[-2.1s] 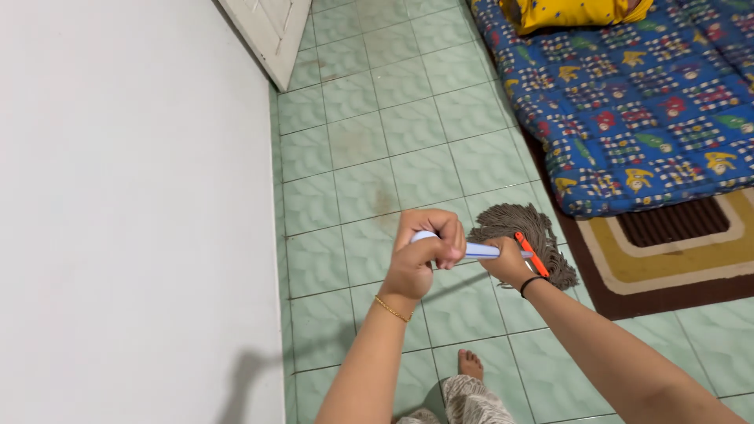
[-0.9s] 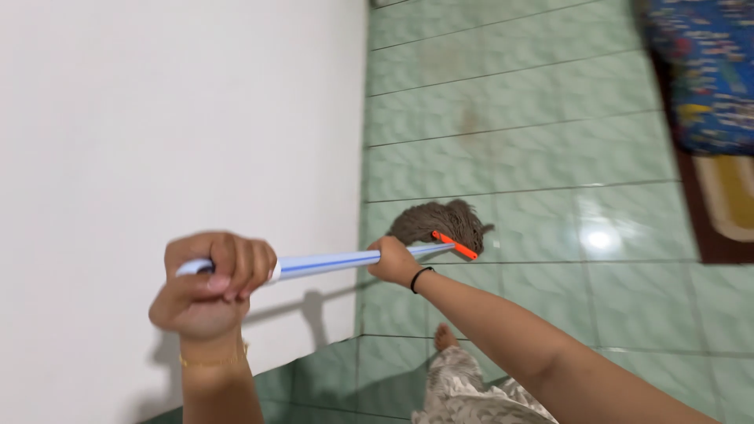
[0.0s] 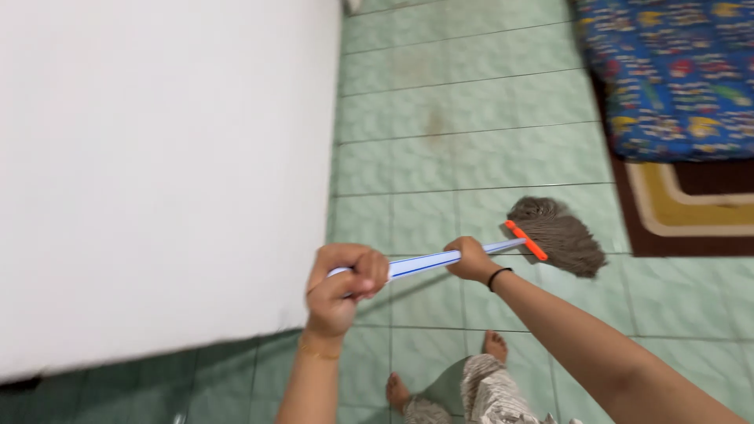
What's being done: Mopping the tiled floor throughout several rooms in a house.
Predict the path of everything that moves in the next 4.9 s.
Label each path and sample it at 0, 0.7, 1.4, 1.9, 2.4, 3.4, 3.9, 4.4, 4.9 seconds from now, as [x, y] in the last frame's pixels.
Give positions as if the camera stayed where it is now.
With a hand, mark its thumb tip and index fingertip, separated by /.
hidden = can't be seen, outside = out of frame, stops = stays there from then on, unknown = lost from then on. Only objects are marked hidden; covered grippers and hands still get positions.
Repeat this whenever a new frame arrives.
string mop with blue handle and orange clamp: [450, 257] [256, 380] outside [452, 419] outside outside outside [460, 316] outside
left hand: [360, 285]/[349, 289] outside outside outside outside outside outside [432, 363]/[392, 355] outside
right hand: [448, 259]/[444, 259] [278, 358]/[274, 355] [640, 386]/[644, 389] [454, 376]/[454, 370] outside outside outside [452, 286]/[455, 289] outside

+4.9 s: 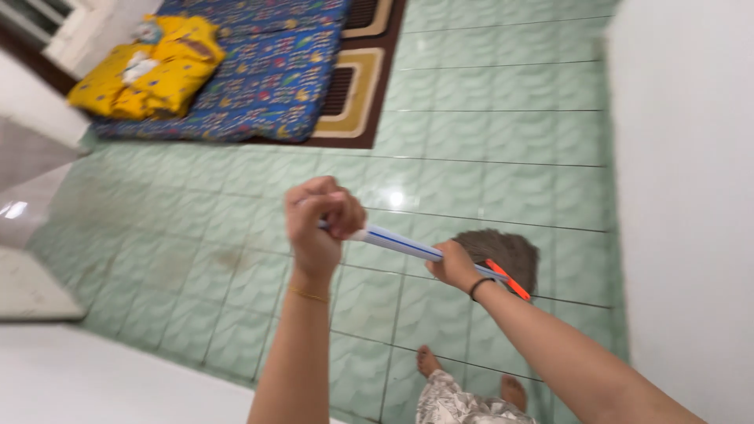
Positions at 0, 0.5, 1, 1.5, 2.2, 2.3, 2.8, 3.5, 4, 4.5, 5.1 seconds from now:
string mop with blue handle and orange clamp: [432, 254] [514, 313] [264, 413] [372, 414] outside outside outside outside outside outside outside
left hand: [331, 196]/[325, 220] [449, 314]/[422, 323] outside outside outside outside outside outside unknown
right hand: [428, 261]/[433, 262] [504, 304]/[509, 306] [292, 382]/[291, 379] [374, 371]/[380, 371] outside outside outside outside outside outside outside

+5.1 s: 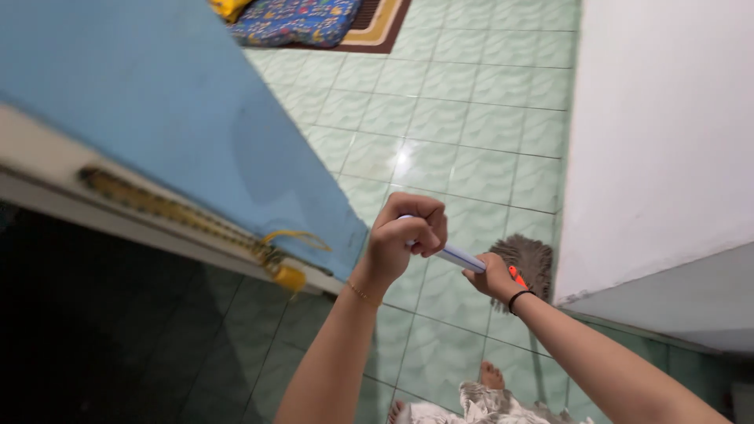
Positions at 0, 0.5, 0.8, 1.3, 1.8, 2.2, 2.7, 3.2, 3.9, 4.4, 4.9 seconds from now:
string mop with blue handle and orange clamp: [476, 265] [291, 337] [296, 343] outside outside outside outside outside outside outside outside
left hand: [424, 239]/[410, 238] outside/[171, 415] [130, 414]/[132, 393] outside outside outside outside outside outside outside outside
right hand: [462, 271]/[471, 275] [309, 328]/[315, 325] [309, 328]/[311, 326] [528, 390]/[534, 397] outside outside outside outside outside outside outside

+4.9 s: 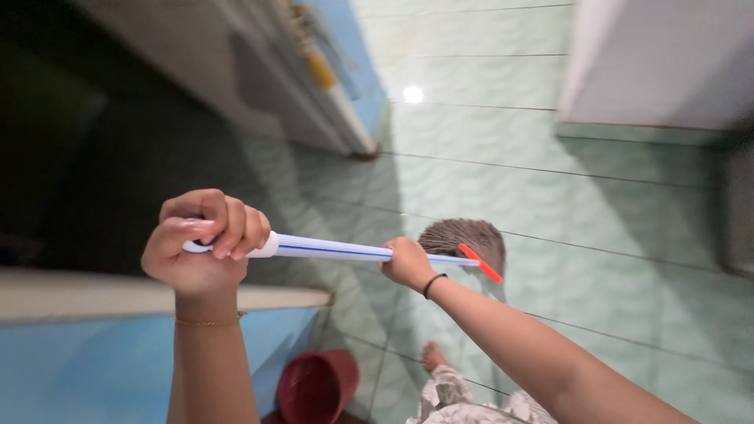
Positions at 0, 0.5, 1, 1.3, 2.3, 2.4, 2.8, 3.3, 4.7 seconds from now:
string mop with blue handle and orange clamp: [383, 253] [741, 321] [498, 329] [288, 402] outside outside outside outside outside
left hand: [198, 231]/[202, 248] [731, 269]/[697, 271] [389, 382]/[376, 385] outside outside outside outside outside outside
right hand: [381, 257]/[384, 260] [679, 314]/[689, 322] [487, 309]/[491, 311] [311, 366]/[313, 364] [649, 419]/[653, 423] outside outside outside outside

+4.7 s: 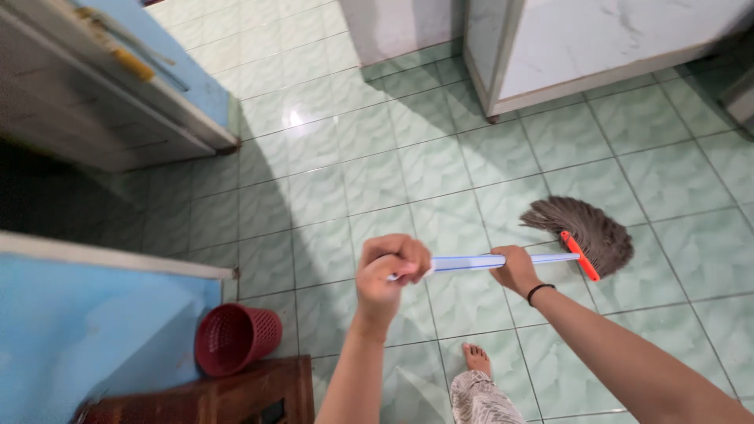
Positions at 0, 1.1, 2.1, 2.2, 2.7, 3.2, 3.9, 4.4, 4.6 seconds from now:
string mop with blue handle and orange clamp: [496, 260] outside [580, 390] [543, 412] outside outside outside outside outside
left hand: [406, 269]/[401, 274] outside outside outside outside unknown
right hand: [489, 264]/[493, 263] outside/[262, 423] [551, 356]/[553, 355] [520, 370]/[522, 368] outside outside outside outside outside

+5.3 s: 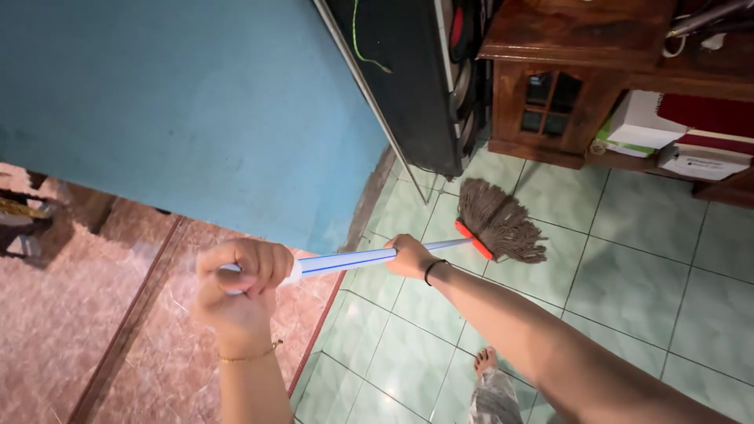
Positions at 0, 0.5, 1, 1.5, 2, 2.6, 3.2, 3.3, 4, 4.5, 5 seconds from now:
string mop with blue handle and orange clamp: [386, 254] [645, 266] outside [572, 347] [353, 358] outside outside outside outside outside outside
left hand: [241, 285]/[240, 287] [568, 166]/[548, 179] outside [465, 383]/[465, 385] outside outside outside outside outside outside unknown
right hand: [388, 256]/[390, 260] [587, 263]/[581, 260] outside [528, 322]/[537, 327] [355, 337]/[361, 342] [652, 398]/[649, 386] outside outside outside outside outside

